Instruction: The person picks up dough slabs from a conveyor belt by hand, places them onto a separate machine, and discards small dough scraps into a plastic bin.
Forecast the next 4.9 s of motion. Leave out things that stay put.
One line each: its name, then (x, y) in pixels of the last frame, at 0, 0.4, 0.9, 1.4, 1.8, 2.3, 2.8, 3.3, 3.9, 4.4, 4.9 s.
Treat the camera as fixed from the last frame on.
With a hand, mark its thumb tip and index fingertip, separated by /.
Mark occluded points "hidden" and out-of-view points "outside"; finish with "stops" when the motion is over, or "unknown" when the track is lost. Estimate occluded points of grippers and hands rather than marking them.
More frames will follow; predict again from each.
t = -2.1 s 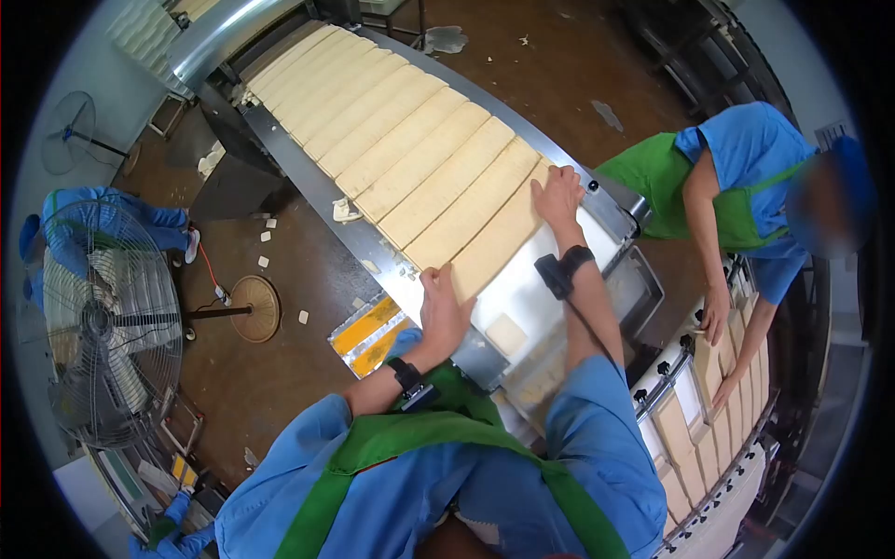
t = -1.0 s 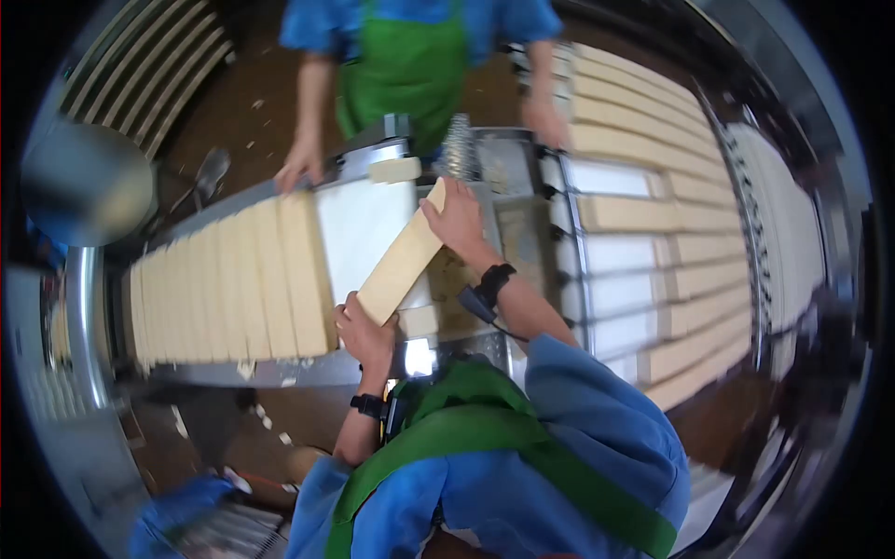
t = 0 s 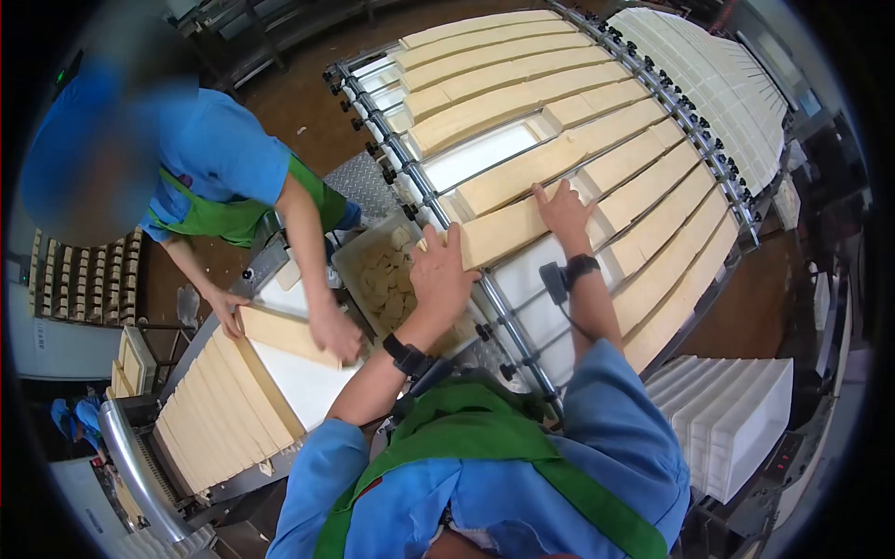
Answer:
long dough slab: (509, 229) (513, 227) (506, 231) (536, 222) stops
long dough slab: (235, 395) (235, 395) (235, 395) (235, 395) (235, 395) (235, 395) (266, 373) (272, 372) (300, 348) (411, 301) (536, 265)
left hand: (474, 277)/(455, 228) (477, 245)/(450, 218) (418, 276)/(401, 252) (391, 355)/(382, 337) (394, 369)/(388, 351) (315, 419)/(303, 414) (286, 431)/(266, 441) (289, 425)/(266, 435) (306, 406)/(270, 401) (370, 360)/(344, 331) (513, 312)/(493, 265)
right hand: (536, 188)/(565, 182) (521, 209)/(547, 183) (473, 260)/(455, 238) (464, 256)/(455, 244) (465, 254)/(457, 244) (436, 256)/(433, 224) (230, 370)/(214, 357) (229, 353)/(220, 334) (271, 308)/(282, 289) (462, 244)/(482, 233) (571, 215)/(592, 216)

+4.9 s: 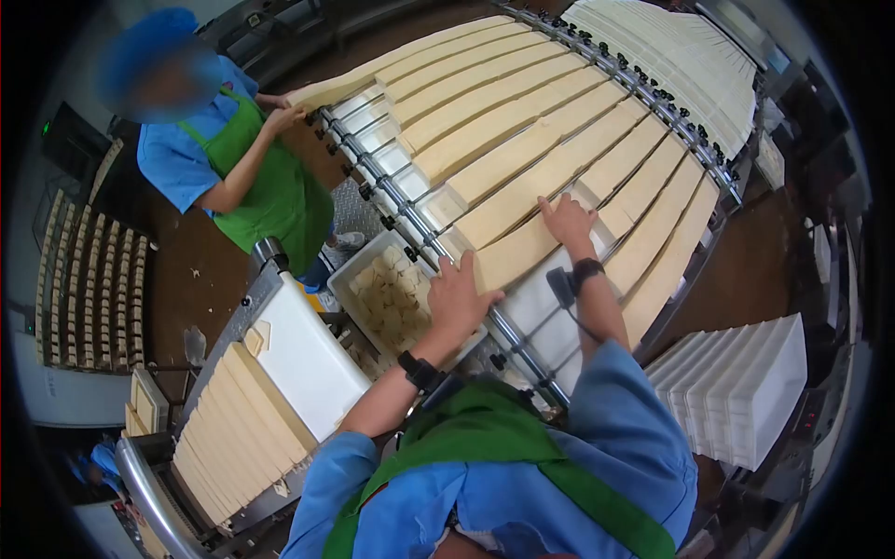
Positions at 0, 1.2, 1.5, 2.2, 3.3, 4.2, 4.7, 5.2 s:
long dough slab: (515, 252) (542, 225) stops
long dough slab: (268, 404) (268, 404) (277, 391) (295, 373) (539, 300) (574, 269) (558, 270) (558, 270)
long dough slab: (252, 418) (252, 418) (252, 418) (252, 418) (252, 418) (252, 418) (252, 418) (294, 376)
left hand: (495, 295)/(469, 253) (370, 345)/(342, 326) (306, 429)/(284, 443) (314, 420)/(286, 430) (497, 361)/(481, 318) (522, 314)/(517, 269) (353, 358)/(322, 343) (321, 422)/(295, 435)
right hand: (542, 200)/(564, 200) (458, 273)/(451, 238) (285, 346)/(268, 331) (254, 342)/(251, 322) (583, 231)/(595, 224) (524, 312)/(537, 275) (412, 314)/(395, 281) (254, 350)/(242, 333)

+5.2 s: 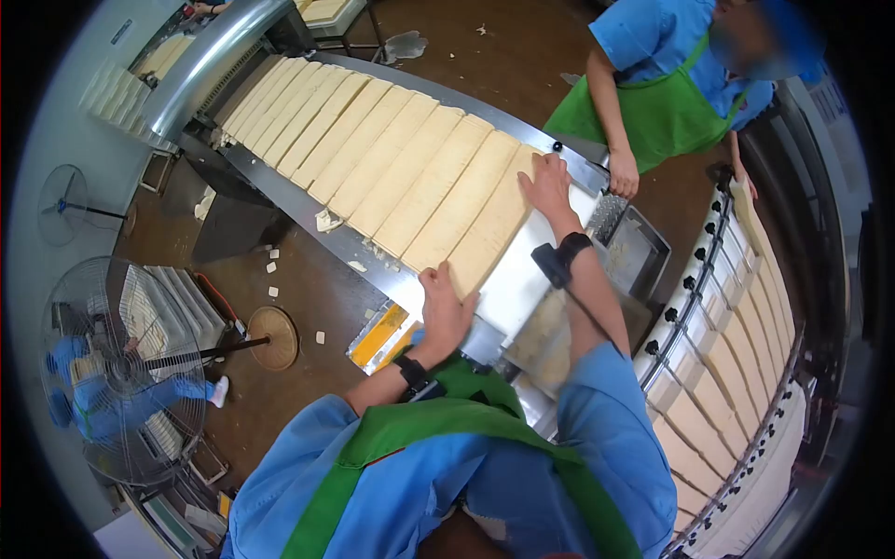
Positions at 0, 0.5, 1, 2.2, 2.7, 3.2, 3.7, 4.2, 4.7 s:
long dough slab: (494, 226) (505, 232) (539, 254) (597, 491) (607, 504) (614, 503) (617, 508) (619, 511) (621, 518)
small dough scrap: hidden hidden hidden hidden (589, 486) (573, 473) (566, 348) hidden hidden
left hand: (474, 295)/(444, 262) (486, 298)/(459, 263) (508, 304)/(489, 259) (583, 491)/(610, 471) (578, 490)/(612, 480) (571, 463)/(603, 463) (569, 355)/(575, 329) (540, 355)/(551, 343) (532, 360)/(543, 356)
right hand: (520, 176)/(534, 156) (529, 175)/(553, 165) (579, 209)/(601, 207) (635, 498)/(634, 510) (577, 491)/(604, 489) (574, 488)/(593, 480) (574, 482)/(589, 480) (576, 483)/(603, 488) (578, 488)/(600, 486)

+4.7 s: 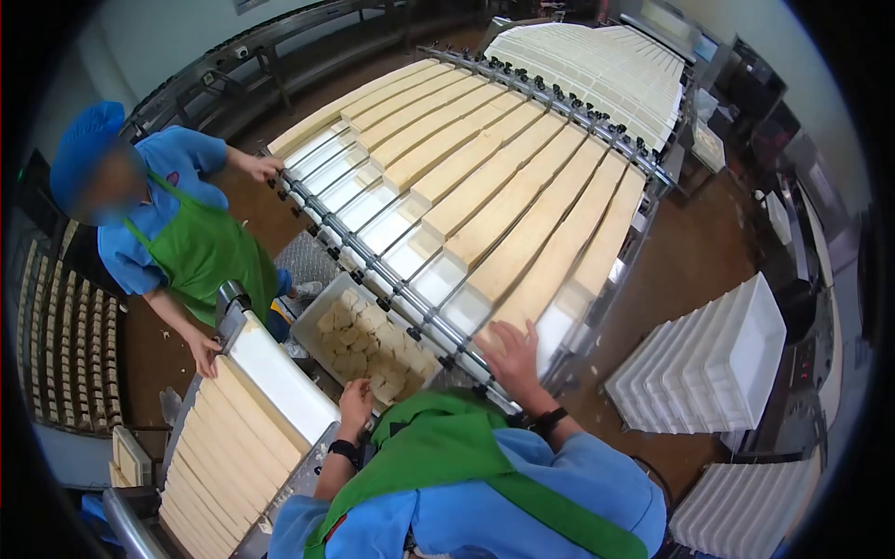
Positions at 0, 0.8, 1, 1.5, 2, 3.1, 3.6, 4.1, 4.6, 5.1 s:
long dough slab: (246, 426) (246, 426) (246, 426) (252, 419) (270, 414) (362, 343) (534, 358) (537, 349) (548, 332) (560, 319)
small dough scrap: hidden hidden hidden hidden hidden hidden hidden hidden (521, 387) (474, 382)
left hand: (369, 393)/(367, 381) (368, 385)/(366, 379) (354, 391)/(352, 380) (281, 464)/(262, 479) (282, 457)/(259, 470) (327, 410)/(296, 383) (503, 414)/(491, 376) (515, 403)/(501, 372) (520, 384)/(516, 350) (459, 384)/(459, 352)
right hand: (486, 357)/(475, 338) (486, 351)/(474, 344) (492, 351)/(474, 331) (293, 389)/(275, 378) (215, 395)/(207, 379) (363, 290)/(383, 273) (570, 295)/(581, 288) (567, 300)/(581, 281) (543, 365)/(549, 335) (528, 385)/(514, 380)

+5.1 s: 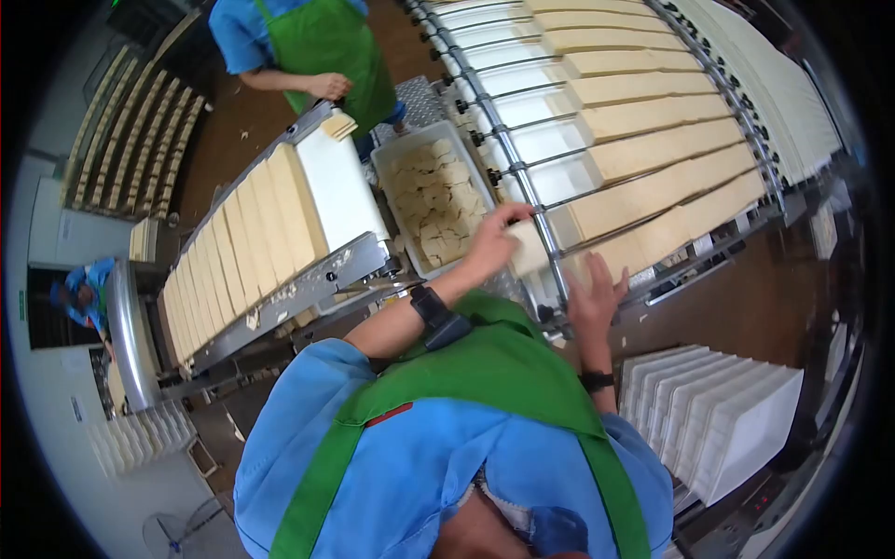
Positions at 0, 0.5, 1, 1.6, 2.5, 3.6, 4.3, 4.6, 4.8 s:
long dough slab: (632, 252) (636, 251) (642, 251) (658, 226) (658, 226) (658, 226) hidden hidden hidden
long dough slab: (274, 221) (274, 221) (274, 221) (274, 221) (316, 200) (350, 187) (503, 84) (512, 86) (522, 80)
left hand: (511, 241)/(528, 209) (410, 226)/(409, 204) (397, 246)/(402, 231) (400, 249)/(401, 234) (309, 248)/(284, 253) (344, 215)/(310, 213) (455, 86)/(447, 50) (470, 83)/(460, 47) (489, 78)/(476, 49)
right hand: (575, 285)/(566, 270) (569, 283)/(564, 268) (570, 283)/(563, 268) (571, 279)/(568, 246) (278, 170)/(270, 154) (320, 132)/(334, 113) (536, 46)/(557, 56) (538, 52)/(565, 61) (536, 51)/(563, 44)

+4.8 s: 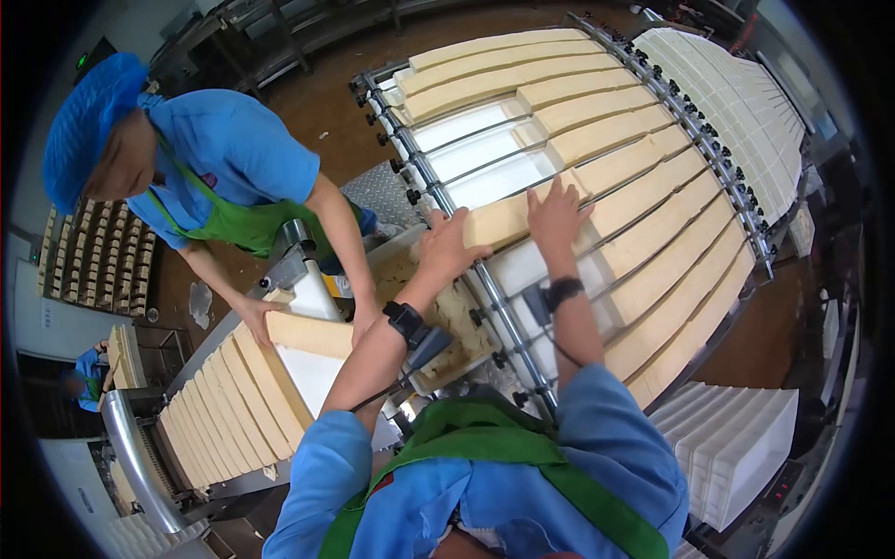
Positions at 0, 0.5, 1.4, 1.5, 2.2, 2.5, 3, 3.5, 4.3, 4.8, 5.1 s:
long dough slab: (512, 218) (520, 214) (511, 231) (518, 228) (535, 217) (535, 217) (534, 212) (541, 212) (519, 216) stops
long dough slab: (248, 405) (248, 405) (248, 405) (248, 405) (248, 405) (248, 405) (248, 405) (248, 405) (285, 381) (302, 368) (318, 353)
left hand: (484, 253)/(464, 210) (448, 234)/(443, 213) (385, 372)/(370, 353) (383, 377)/(368, 359) (408, 387)/(398, 370) (407, 387)/(401, 369) (410, 392)/(408, 376) (327, 427)/(313, 421) (314, 427)/(288, 435) (317, 416)/(287, 417) (333, 399)/(300, 399)
right hand: (530, 193)/(559, 176) (467, 242)/(475, 209) (459, 248)/(451, 234) (459, 246)/(450, 232) (463, 246)/(457, 230) (464, 246)/(458, 233) (462, 238)/(462, 233) (476, 231)/(471, 200) (253, 342)/(245, 325) (281, 318)/(285, 293) (293, 317)/(304, 292)

